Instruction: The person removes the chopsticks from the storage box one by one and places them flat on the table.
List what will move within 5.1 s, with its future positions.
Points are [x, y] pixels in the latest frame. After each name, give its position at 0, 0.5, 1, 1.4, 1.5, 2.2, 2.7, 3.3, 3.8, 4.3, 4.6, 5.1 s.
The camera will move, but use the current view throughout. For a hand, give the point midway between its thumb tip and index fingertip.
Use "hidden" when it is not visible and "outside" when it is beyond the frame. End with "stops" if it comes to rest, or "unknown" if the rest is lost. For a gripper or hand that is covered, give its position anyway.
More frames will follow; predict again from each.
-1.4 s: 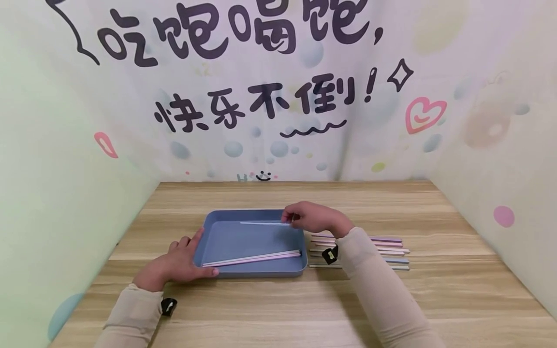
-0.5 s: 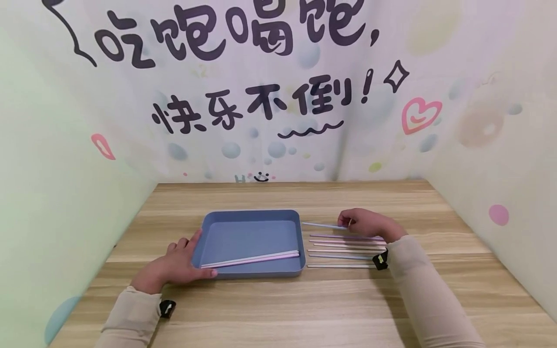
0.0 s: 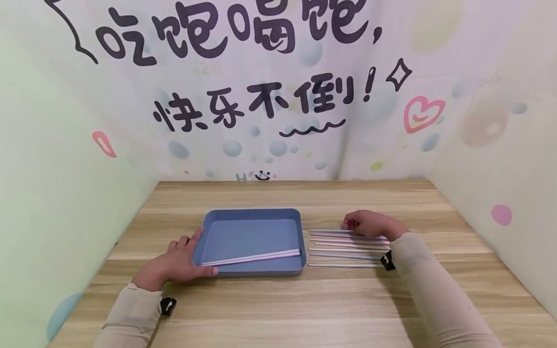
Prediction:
pale green chopstick: [251, 256] [251, 256] [251, 256] [251, 256] [251, 256] [251, 256] [251, 256] [251, 256] [251, 256] [252, 250] [251, 247] [249, 240]
right hand: [351, 230] [351, 230] [340, 223] [312, 221] [301, 222] [266, 230] [251, 238] [246, 255] [246, 253] [247, 251] [245, 247] [245, 238]

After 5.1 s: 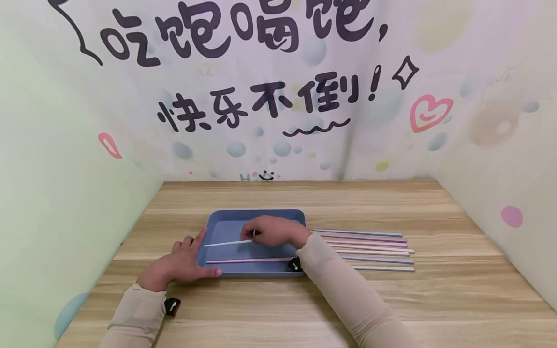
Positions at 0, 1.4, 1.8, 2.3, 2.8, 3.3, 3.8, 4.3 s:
pale green chopstick: [252, 241] [310, 226] [332, 225] [350, 224] [356, 228] stops
right hand: [248, 239] [304, 223] [325, 222] [345, 222] [348, 227] [348, 227] [346, 225] [321, 222]

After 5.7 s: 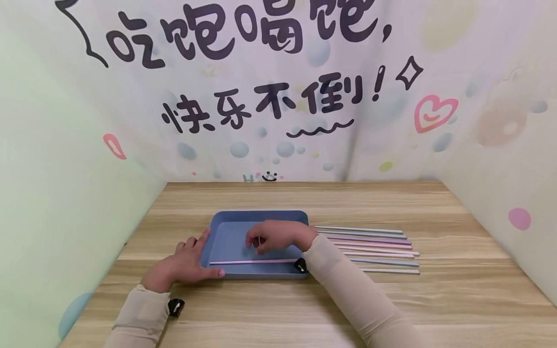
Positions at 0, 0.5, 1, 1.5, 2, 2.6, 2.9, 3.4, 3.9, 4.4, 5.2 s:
pink chopstick: [259, 262] [259, 262] [259, 260] [258, 254] [254, 246] [276, 227] [310, 222] [350, 220] [356, 221] stops
right hand: [252, 251] [252, 259] [253, 261] [252, 254] [250, 245] [272, 226] [304, 222] [343, 219] [349, 220] [349, 224] [346, 224]

